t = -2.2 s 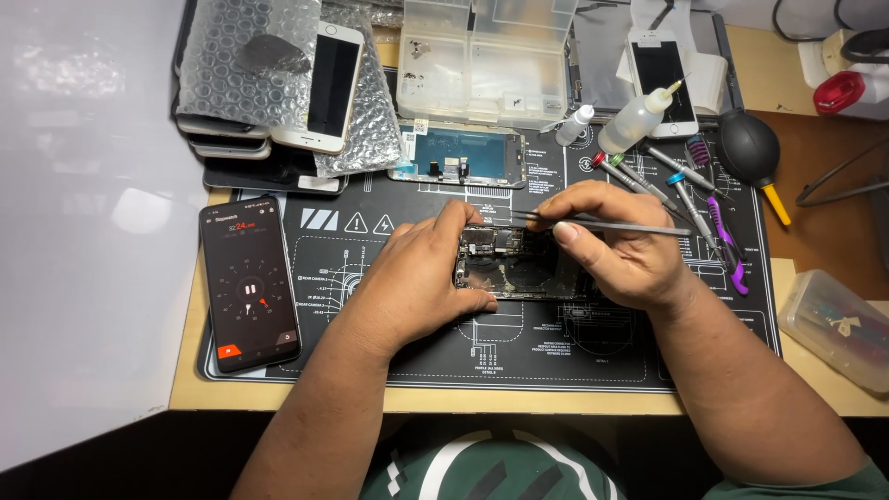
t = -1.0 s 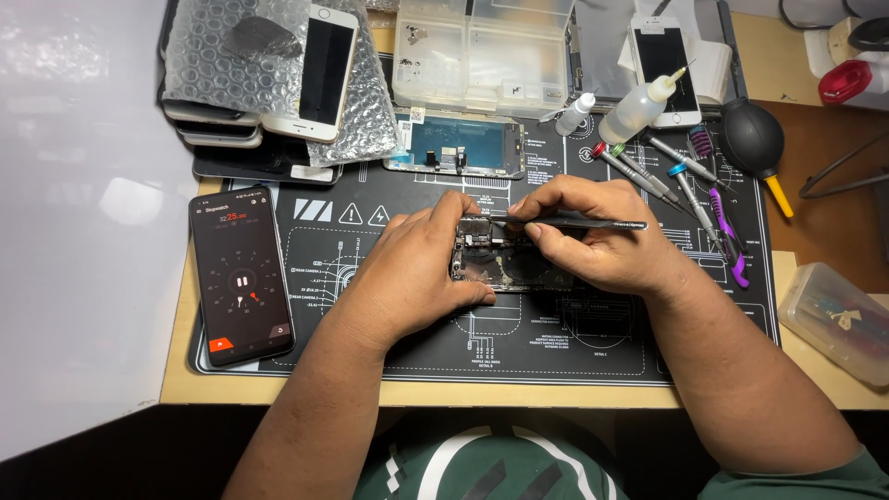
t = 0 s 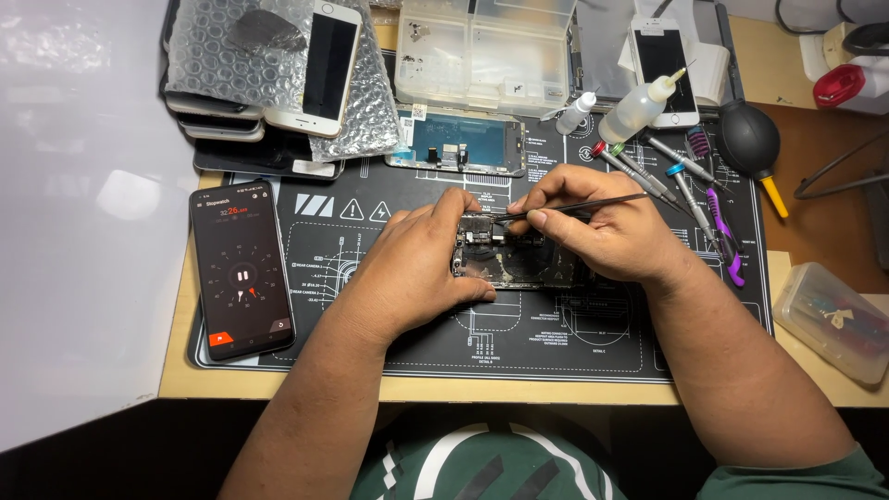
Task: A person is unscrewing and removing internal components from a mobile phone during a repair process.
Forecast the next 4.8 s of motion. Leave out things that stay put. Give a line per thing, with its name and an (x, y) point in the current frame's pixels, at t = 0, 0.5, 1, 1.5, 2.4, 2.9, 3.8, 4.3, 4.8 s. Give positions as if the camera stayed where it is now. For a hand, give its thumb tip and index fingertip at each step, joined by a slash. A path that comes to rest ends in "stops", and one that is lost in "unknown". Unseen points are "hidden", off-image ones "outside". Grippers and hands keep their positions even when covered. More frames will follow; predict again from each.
black tweezers: (572, 207) (571, 215) (568, 218) (660, 195) (630, 200) stops
red-capped screwdriver: (632, 172) (632, 172) (632, 172) (632, 172) (629, 162) (630, 144) (525, 210) (501, 212) (503, 215)
right hand: (522, 217)/(515, 216) (530, 227)/(525, 225) (525, 228)/(520, 230) (641, 224)/(609, 182) (628, 180)/(644, 175) (628, 164)/(630, 160) (517, 230)/(533, 170) (515, 223)/(499, 176) (507, 226)/(498, 190)

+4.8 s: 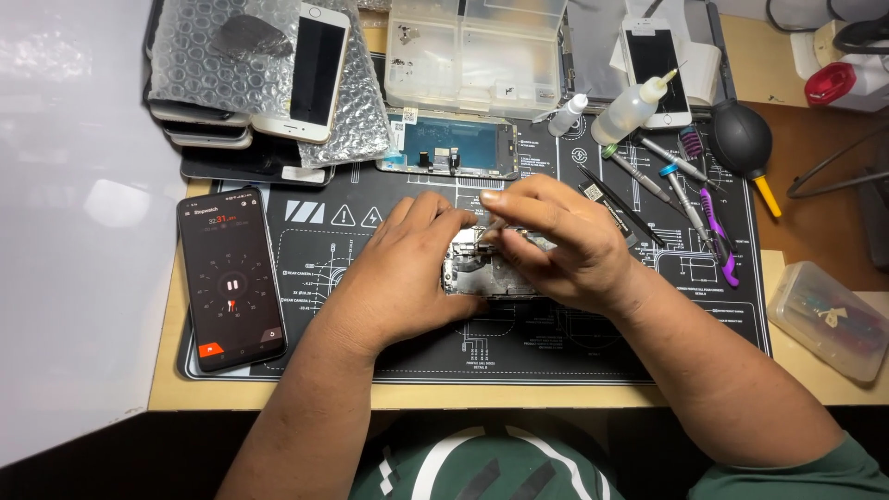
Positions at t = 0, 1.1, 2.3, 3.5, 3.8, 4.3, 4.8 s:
black tweezers: (624, 208) (624, 208) (624, 208) (624, 208) (624, 208) (624, 208) (573, 216)
red-capped screwdriver: (492, 226) (517, 212) (604, 109) (615, 142) (634, 155) (639, 187) (639, 187)
left hand: (478, 306)/(475, 223) (485, 310)/(476, 227) (466, 247)/(469, 228) (470, 256)/(461, 238) (467, 246)/(459, 243) (465, 240)/(458, 245) (472, 263)/(459, 199)
right hand: (499, 233)/(489, 197) (510, 235)/(531, 174) (570, 165)/(563, 112) (593, 160)/(562, 157) (643, 190)/(617, 179) (642, 205)/(632, 199) (604, 180)/(621, 174)

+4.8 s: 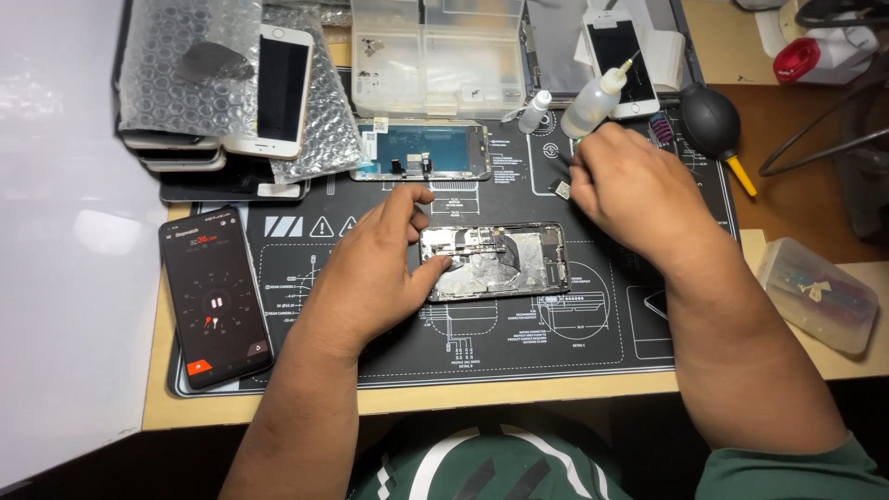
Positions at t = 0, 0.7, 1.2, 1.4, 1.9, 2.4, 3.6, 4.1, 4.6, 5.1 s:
black tweezers: (541, 208) (474, 228) (472, 231) (475, 228) (475, 229) (479, 228) (476, 235) (491, 205) (584, 164) (582, 174)
small metal shield plate: (439, 240) (439, 240) (439, 240) (439, 240) (439, 240) (439, 240) (450, 238) (456, 207) (545, 152) (530, 160)
left hand: (448, 265)/(431, 203) (435, 261)/(433, 216) (435, 262)/(433, 217) (435, 263)/(432, 218) (436, 261)/(432, 218) (426, 240)/(437, 229) (427, 239)/(436, 228) (407, 216)/(431, 202) (439, 248)/(436, 219) (437, 248)/(439, 224)
right hand: (575, 173)/(592, 167) (497, 230)/(494, 224) (493, 231)/(490, 227) (493, 230)/(489, 225) (494, 230)/(490, 228) (495, 228)/(491, 225) (489, 236)/(486, 232) (508, 211)/(496, 204) (586, 159)/(581, 163) (593, 171)/(599, 175)

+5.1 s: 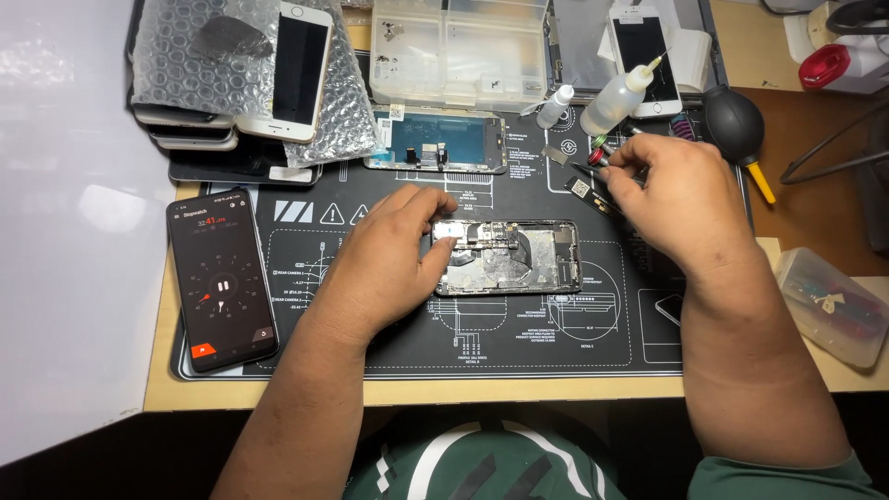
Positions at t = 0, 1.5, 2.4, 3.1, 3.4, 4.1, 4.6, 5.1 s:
black tweezers: (600, 172) (560, 217) (535, 245) (532, 197) (533, 230) (538, 234) (531, 194) (533, 236)
left hand: (449, 241)/(452, 217) (469, 282)/(449, 229) stops
right hand: (612, 170)/(617, 175) (517, 232)/(517, 212) (488, 246)/(486, 235) (494, 218)/(495, 216) (492, 243)/(484, 230) (499, 245)/(481, 227) (485, 222)/(486, 217) (489, 243)/(493, 234)

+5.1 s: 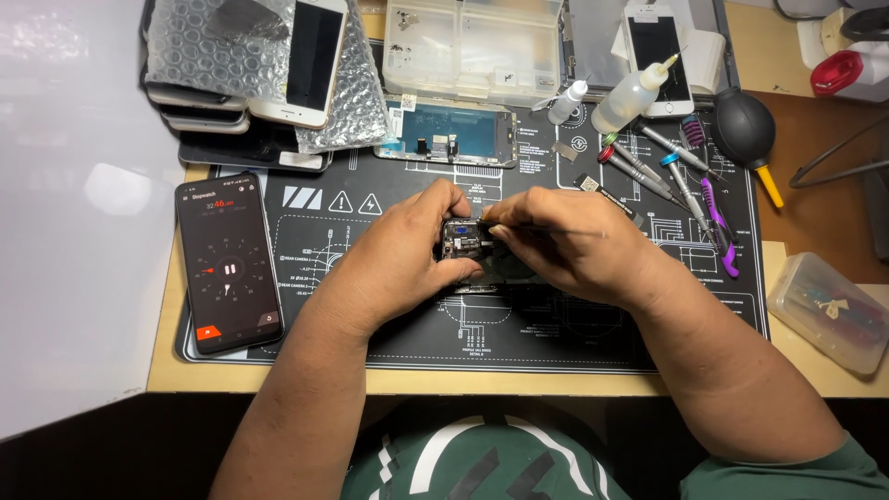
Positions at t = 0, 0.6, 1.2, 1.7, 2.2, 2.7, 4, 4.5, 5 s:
black tweezers: (545, 229) (543, 182) (542, 166) (544, 202) (535, 168) (533, 201) (512, 203) (548, 211) (560, 225)
left hand: (474, 276)/(461, 222) (471, 273)/(462, 217) (471, 274)/(463, 218) (472, 275)/(464, 219) (472, 273)/(464, 216) (466, 273)/(461, 217) (458, 267)/(456, 220) (470, 276)/(461, 218) (472, 278)/(462, 217)
right hand: (500, 235)/(505, 226) (495, 202)/(499, 204) (491, 190)/(498, 197) (489, 214)/(493, 210) (486, 192)/(490, 200) (478, 217)/(484, 215) (465, 219)/(474, 212) (495, 218)/(504, 221) (500, 222)/(513, 229)

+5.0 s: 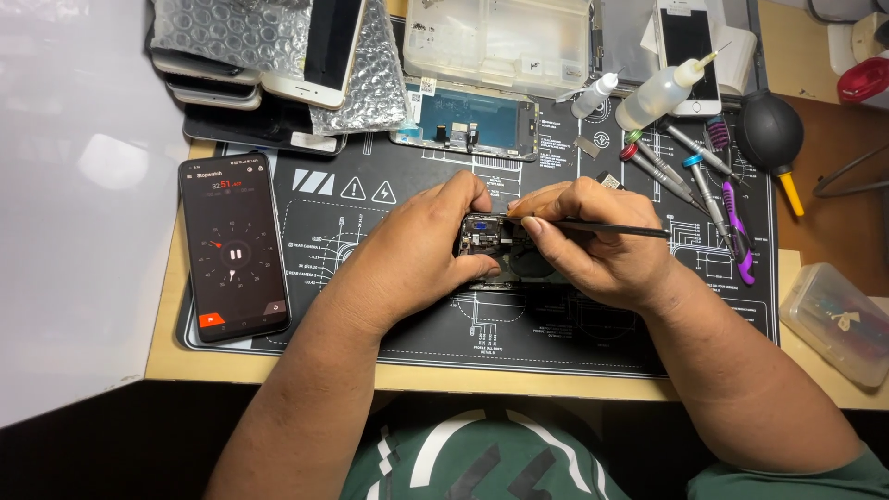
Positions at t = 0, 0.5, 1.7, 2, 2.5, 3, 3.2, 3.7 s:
opened phone chassis: (528, 254) (530, 254) (533, 255) (530, 253) (486, 245) (479, 240) stops
black tweezers: (589, 226) (586, 186) (558, 151) (538, 208) (507, 295) (504, 291) (505, 278) (498, 275)
left hand: (489, 275)/(483, 212) (492, 274)/(483, 213) (490, 272)/(484, 209) (497, 272)/(480, 212) (490, 269)/(479, 208) (484, 263)/(479, 207) (485, 265)/(480, 207) (478, 256)/(480, 211)
right hand: (525, 220)/(538, 227) (521, 200)/(535, 208) (493, 187)/(504, 196) (574, 173)/(546, 182) (503, 243)/(494, 217) (487, 245)/(494, 224) (496, 249)/(504, 219) (495, 240)/(501, 212)

